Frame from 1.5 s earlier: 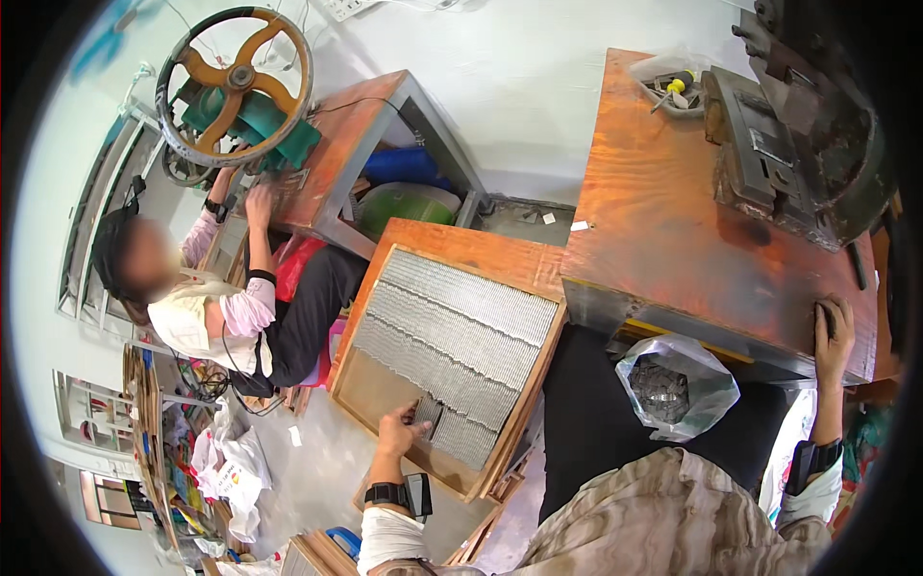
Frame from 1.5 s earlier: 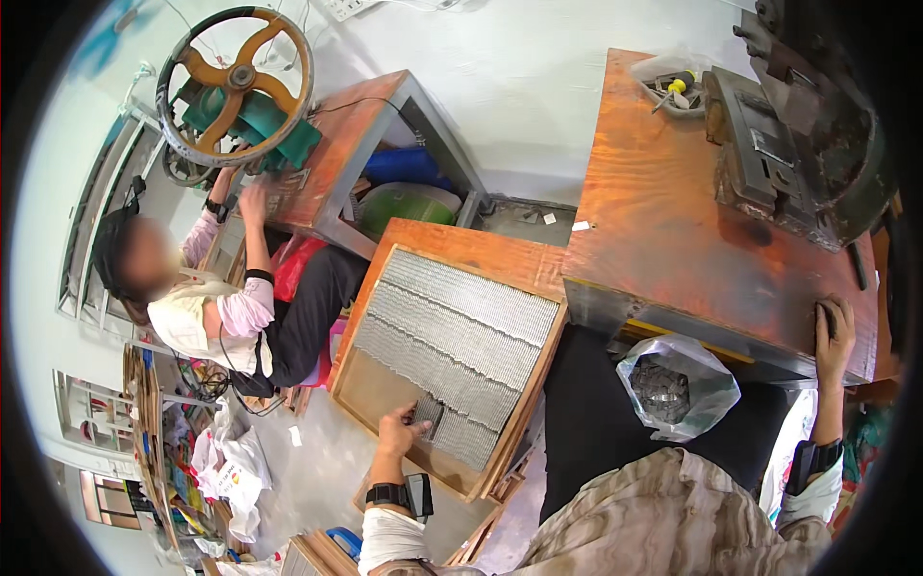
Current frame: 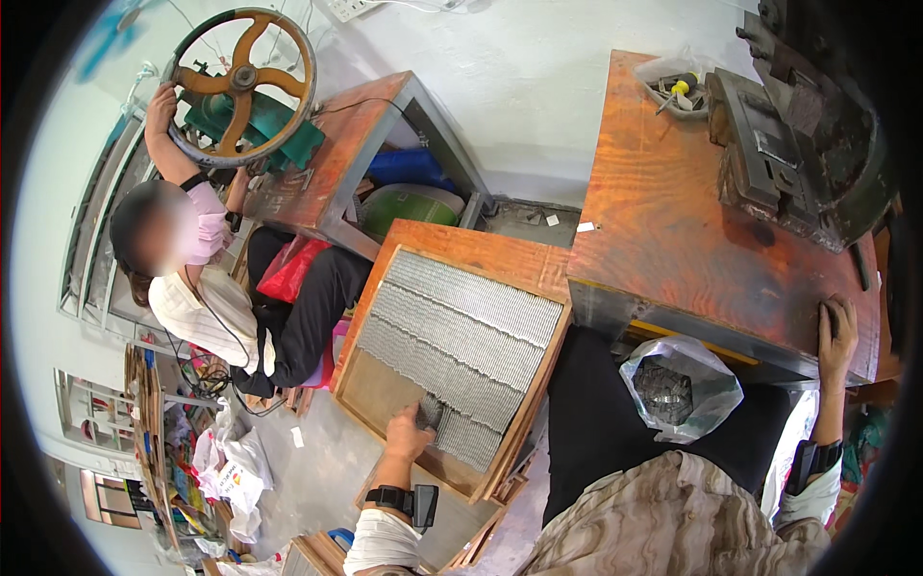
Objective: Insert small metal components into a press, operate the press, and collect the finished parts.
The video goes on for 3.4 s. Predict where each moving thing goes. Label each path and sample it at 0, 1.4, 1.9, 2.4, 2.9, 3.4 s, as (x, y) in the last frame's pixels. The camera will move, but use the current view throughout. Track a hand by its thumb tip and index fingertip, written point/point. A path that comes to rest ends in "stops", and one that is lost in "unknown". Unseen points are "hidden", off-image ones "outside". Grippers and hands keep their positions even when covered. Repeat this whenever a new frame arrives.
stack of small metal strips: (428, 412) (719, 272) (717, 275) (716, 271) (713, 269) (685, 185)
left hand: (431, 430)/(419, 404) (708, 294)/(714, 249) (712, 295)/(715, 243) (710, 295)/(714, 244) (704, 296)/(707, 242) (705, 202)/(679, 175)
right hand: (828, 314)/(830, 306) (722, 310)/(729, 235) (712, 314)/(734, 248) (720, 290)/(725, 238) (724, 288)/(728, 236) (742, 311)/(747, 270)

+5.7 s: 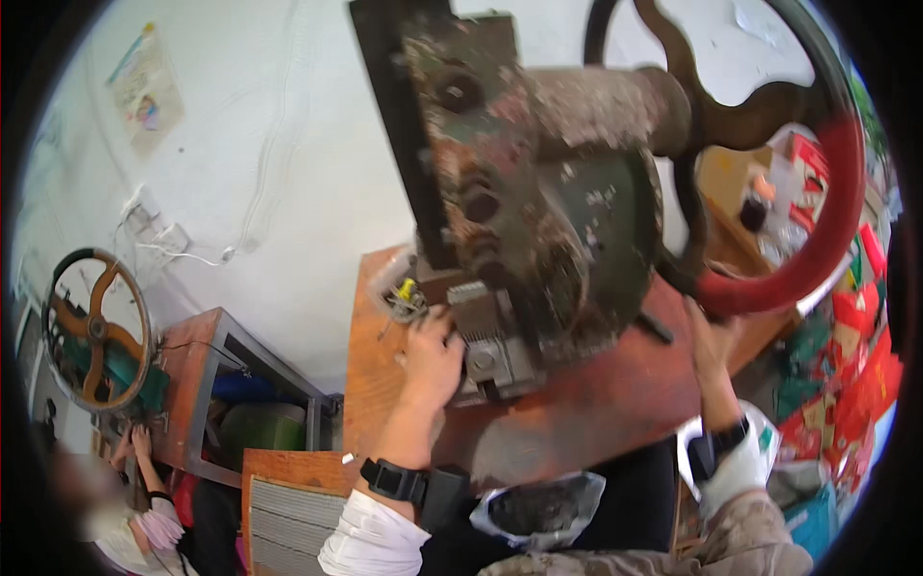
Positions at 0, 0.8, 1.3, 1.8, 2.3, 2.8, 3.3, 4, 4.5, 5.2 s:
stack of small metal strips: (477, 330) (468, 336) (446, 326) (379, 412) (452, 443) (435, 464) (432, 526) hidden hidden hidden
left hand: (453, 338)/(456, 313) (447, 345)/(452, 320) (479, 327)/(442, 307) (398, 423)/(372, 409) (461, 463)/(425, 425) (453, 473)/(428, 450) (396, 539)/(459, 520) outside outside outside
right hand: (756, 276)/(771, 255) (816, 216)/(812, 195) unknown

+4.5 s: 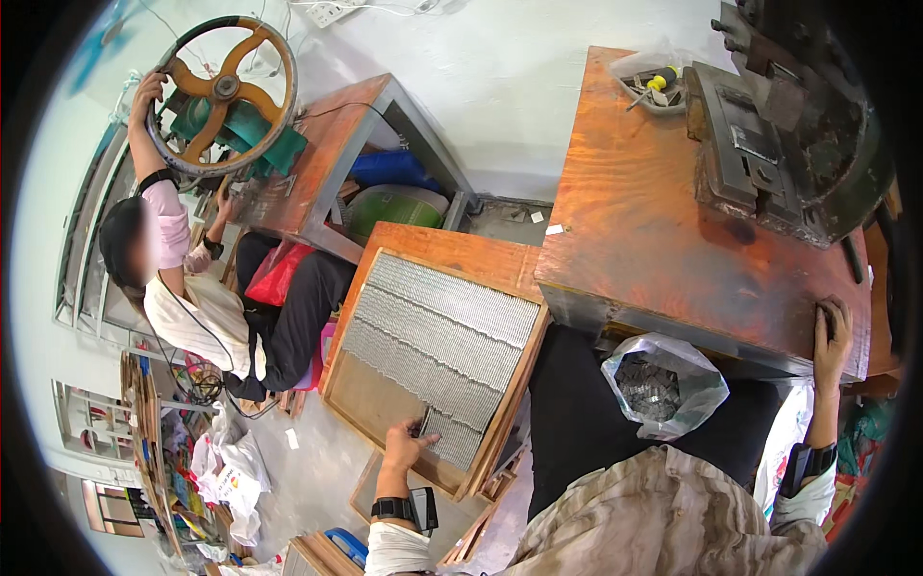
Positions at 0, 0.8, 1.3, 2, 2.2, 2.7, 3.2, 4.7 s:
stack of small metal strips: (430, 426) (433, 427) (433, 427) (429, 429) (430, 431) (426, 424) (538, 264) (733, 150)
left hand: (437, 437)/(420, 415) (434, 438)/(422, 417) (433, 438)/(416, 416) (436, 442)/(426, 417) (434, 442)/(422, 418) (423, 437)/(410, 413) (544, 281)/(530, 252) (708, 138)/(711, 111)
right hand: (825, 315)/(825, 307) (826, 315)/(827, 307) (826, 314)/(827, 306) (826, 315)/(827, 307) (826, 316)/(827, 308) (824, 313)/(825, 305) (809, 321)/(814, 313) (744, 168)/(761, 130)

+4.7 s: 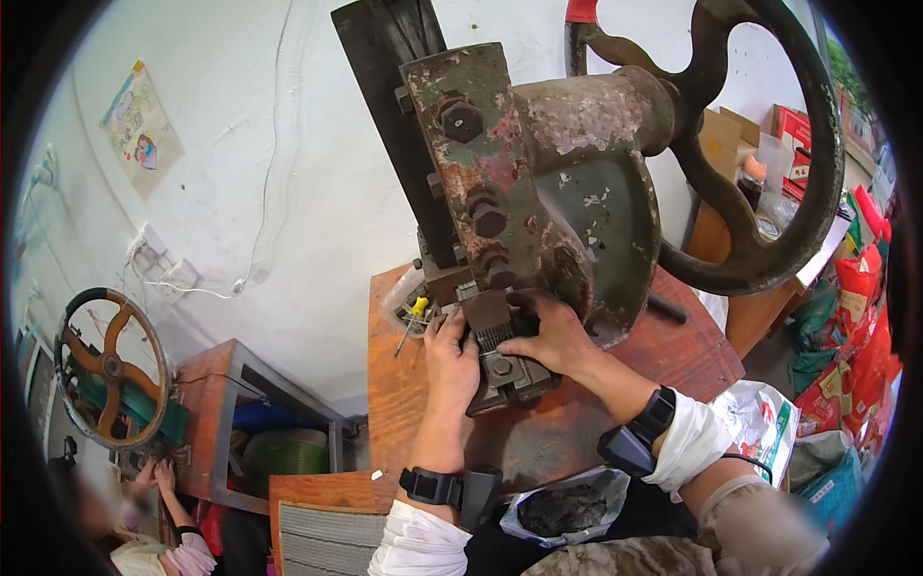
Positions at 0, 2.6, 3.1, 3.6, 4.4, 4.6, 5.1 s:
stack of small metal strips: (493, 336) (473, 336) (468, 445) (449, 456) (505, 525) (495, 536) hidden
left hand: (470, 337)/(466, 310) (485, 338)/(456, 319) (466, 465)/(441, 439) (451, 458)/(450, 449) (524, 536)/(523, 519) (505, 539)/(481, 528) outside

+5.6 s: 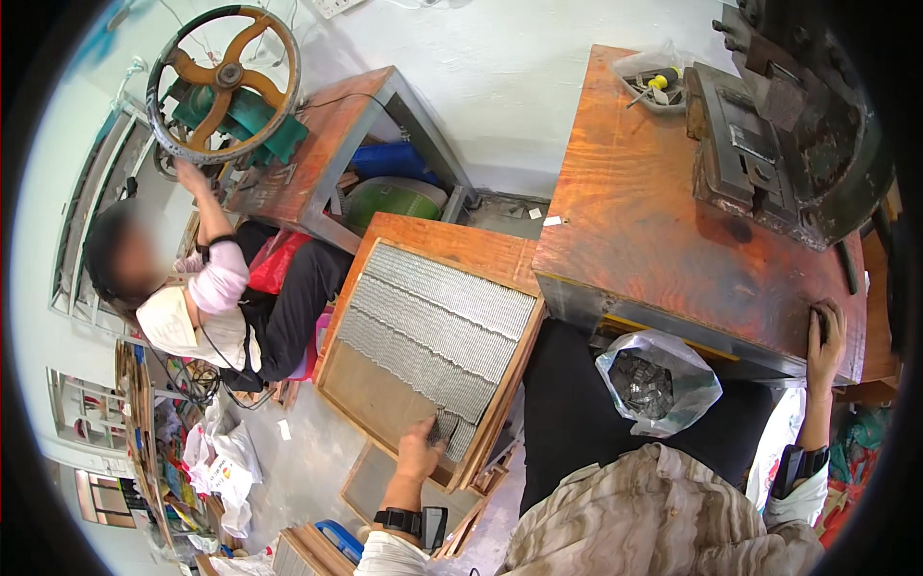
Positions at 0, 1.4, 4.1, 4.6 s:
stack of small metal strips: (444, 429) (798, 126) (791, 149) (681, 166)
left hand: (445, 443)/(432, 419) (745, 135)/(725, 114) (714, 143)/(712, 127) (736, 178)/(720, 144)
right hand: (819, 317)/(820, 309) (799, 324)/(808, 313) unknown

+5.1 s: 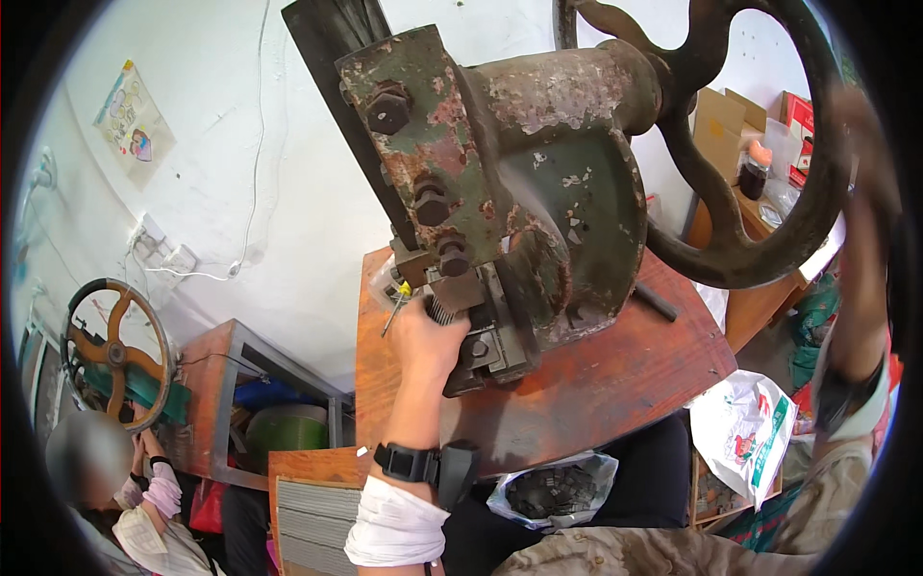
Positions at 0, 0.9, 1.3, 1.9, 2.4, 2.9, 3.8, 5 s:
stack of small metal strips: (444, 310) (453, 436) (454, 436) (452, 437) (451, 440) (475, 428) (472, 439) (426, 474)
small shiny metal piece: hidden hidden hidden hidden (458, 428) (611, 465) hidden hidden
left hand: (459, 319)/(433, 303) (474, 457)/(410, 413) (477, 454)/(405, 412) unknown
right hand: (796, 326)/(804, 290) (487, 468)/(462, 441) (497, 465)/(470, 442) (478, 448)/(460, 434) (477, 438)/(469, 429) (616, 478)/(607, 463) (681, 465)/(680, 458) (544, 441)/(537, 415)

